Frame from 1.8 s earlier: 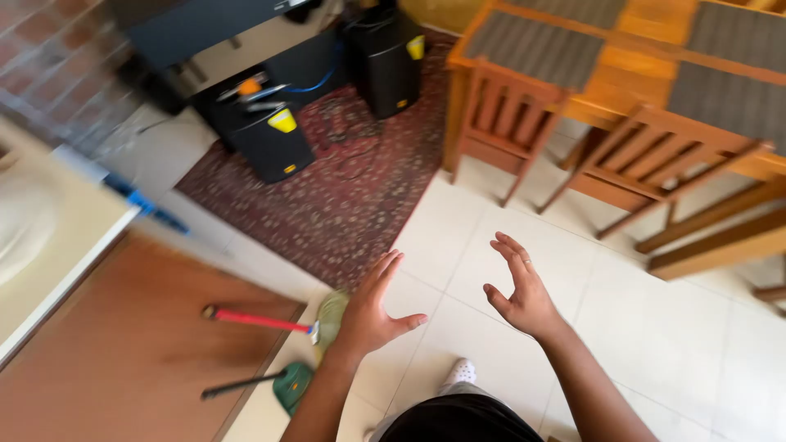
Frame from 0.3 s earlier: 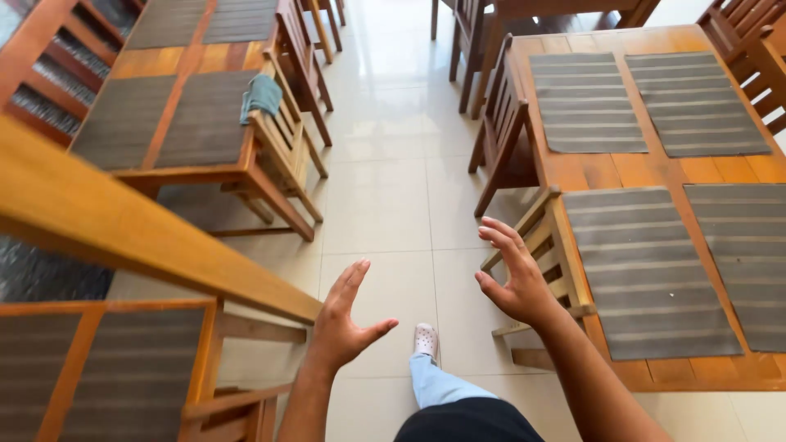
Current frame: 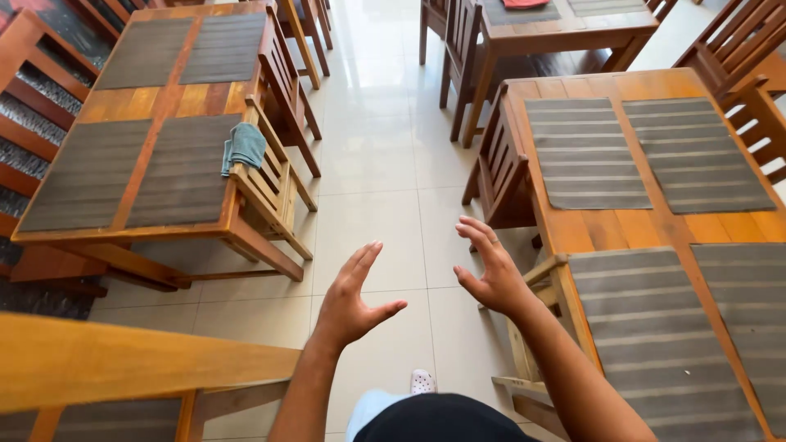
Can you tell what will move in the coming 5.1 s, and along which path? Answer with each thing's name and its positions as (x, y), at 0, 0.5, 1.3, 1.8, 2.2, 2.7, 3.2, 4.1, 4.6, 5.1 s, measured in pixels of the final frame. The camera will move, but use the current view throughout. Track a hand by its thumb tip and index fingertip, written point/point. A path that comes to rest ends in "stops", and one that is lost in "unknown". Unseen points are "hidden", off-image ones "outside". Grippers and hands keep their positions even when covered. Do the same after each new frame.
left hand: (406, 304)/(378, 243) (386, 318)/(368, 252) (377, 313)/(365, 246) (392, 198)/(379, 151) (407, 132)/(399, 93) (417, 82)/(413, 50) (410, 35)/(417, 12) outside outside outside
right hand: (459, 269)/(459, 228) (450, 284)/(455, 243) (463, 292)/(471, 253) (466, 180)/(471, 143) (472, 131)/(477, 99) (465, 74)/(472, 46) (462, 45)/(476, 21) outside outside outside

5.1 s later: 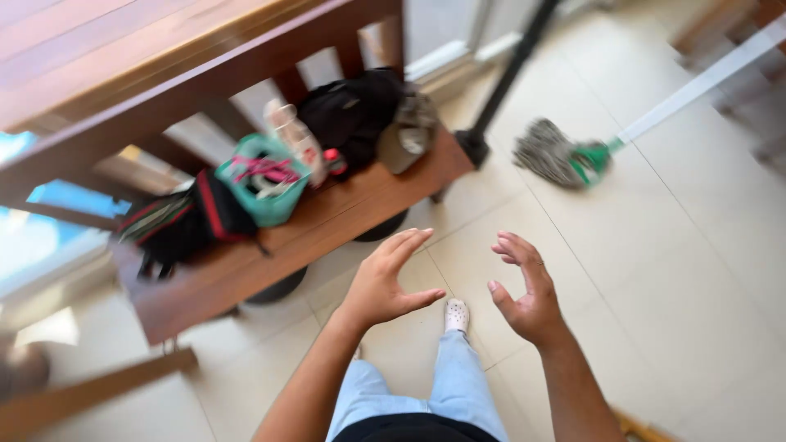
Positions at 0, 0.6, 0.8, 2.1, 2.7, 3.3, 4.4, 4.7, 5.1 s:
left hand: (442, 294)/(430, 231) (411, 371)/(345, 351) (411, 400)/(343, 394) (559, 217)/(479, 222) (571, 179)/(500, 177) (561, 161)/(489, 152) (478, 143)/(423, 116) (477, 133)/(425, 104) (469, 118)/(423, 89)
right hand: (493, 284)/(501, 241) (424, 304)/(384, 282) (415, 323)/(371, 310) (548, 145)/(493, 133) (598, 75)/(543, 53) (576, 69)/(528, 46) (507, 69)/(476, 34) (498, 64)/(471, 29) (479, 57)/(449, 20)

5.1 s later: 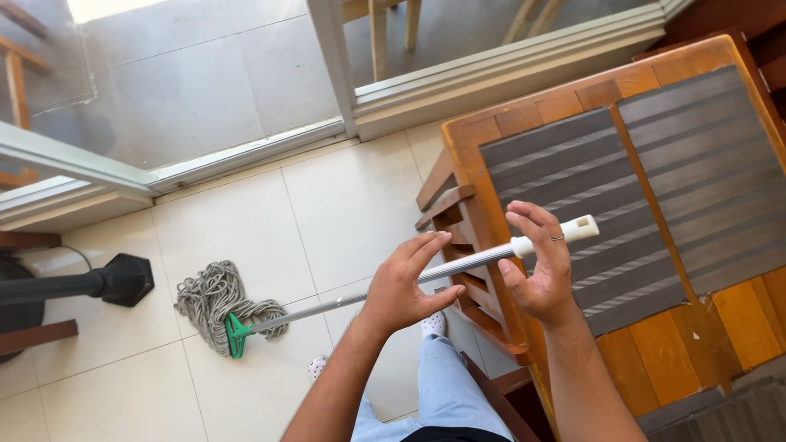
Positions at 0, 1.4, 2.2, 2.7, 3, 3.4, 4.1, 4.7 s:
string mop with green clamp and metal handle: (350, 300) (356, 311) (385, 343) (404, 310) (367, 352) (278, 381) outside outside
left hand: (459, 291)/(448, 236) (485, 293)/(467, 284) (485, 278)/(465, 283) (462, 251)/(456, 262) (433, 273)/(428, 284) (367, 291)/(362, 301) (59, 413)/(67, 420) outside
right hand: (505, 261)/(509, 217) (501, 272)/(505, 277) (478, 308)/(481, 295) (452, 266)/(477, 275) (433, 303)/(456, 303) (355, 335)/(385, 330) outside outside

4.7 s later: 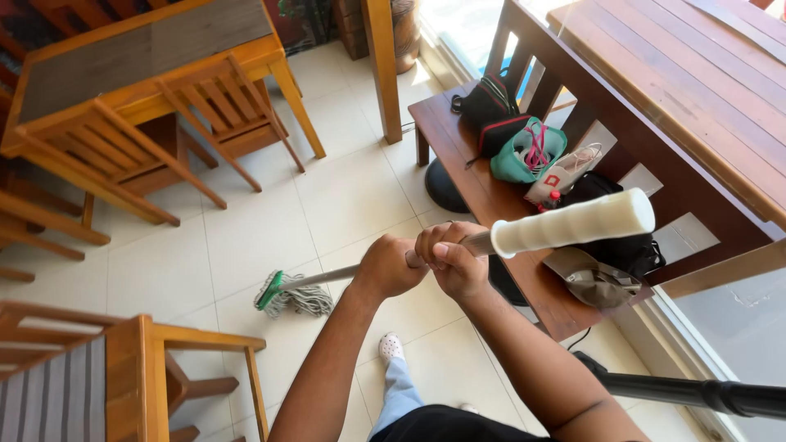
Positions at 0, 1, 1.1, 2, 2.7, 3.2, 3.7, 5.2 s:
string mop with green clamp and metal handle: (332, 275) (358, 172) (364, 175) (351, 112) (343, 99) (331, 97) (305, 85) (243, 65)
left hand: (428, 256)/(421, 261) (431, 185)/(419, 190) (438, 188)/(427, 194) (415, 154)/(405, 158) (421, 152)/(422, 149) (399, 156)/(390, 152) (347, 139)/(341, 136) (301, 124)/(296, 117)
right hand: (438, 249)/(453, 260) (469, 137)/(459, 131) (480, 142)/(477, 147) (441, 130)/(436, 132) (432, 115)/(435, 110) (417, 131)/(416, 129) (347, 122)/(345, 116) (297, 102)/(294, 106)

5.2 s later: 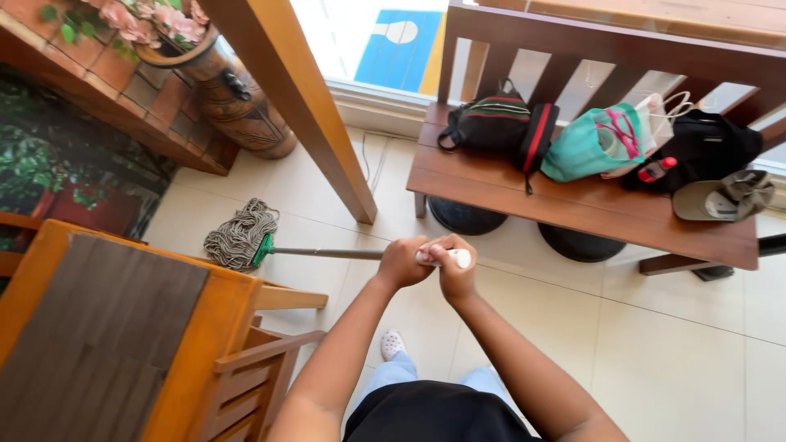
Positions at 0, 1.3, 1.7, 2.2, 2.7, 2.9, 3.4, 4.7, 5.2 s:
string mop with green clamp and metal handle: (332, 253) (355, 238) (300, 236) (373, 241) (439, 239) (397, 227) (322, 221) (420, 234) (379, 233)
left hand: (439, 256)/(425, 252) (467, 250)/(453, 246) (394, 234)/(388, 239) (479, 263)/(468, 254) (563, 295)/(549, 284) (501, 279)/(488, 271) (414, 259)/(395, 255) (521, 299)/(493, 287) (470, 287)/(445, 279)
right hand: (437, 245)/(440, 253) (474, 236)/(470, 241) (394, 230)/(389, 231) (499, 243)/(492, 242) (606, 283)/(605, 282) (526, 273)/(527, 273) (410, 251)/(407, 253) (535, 303)/(531, 299) (474, 288)/(468, 285)

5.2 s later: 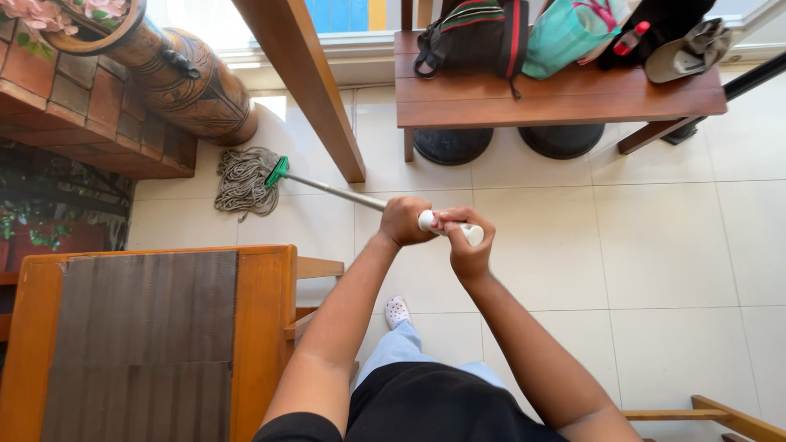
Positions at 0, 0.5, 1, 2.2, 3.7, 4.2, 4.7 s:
string mop with green clamp and metal handle: (340, 193) (463, 221) (552, 221) (527, 165) (572, 201) (624, 216) (637, 152)
left hand: (449, 224)/(423, 223) (594, 260)/(561, 253) (674, 294)/(642, 280) (629, 279)/(615, 262) (626, 333)/(619, 316) (653, 378)/(647, 355) (605, 277)/(606, 259)
right hand: (452, 223)/(444, 222) (636, 261)/(632, 257) (736, 303)/(745, 300) (703, 284)/(706, 277) (687, 360)/(691, 356) (722, 410)/(727, 408) (663, 289)/(666, 282)

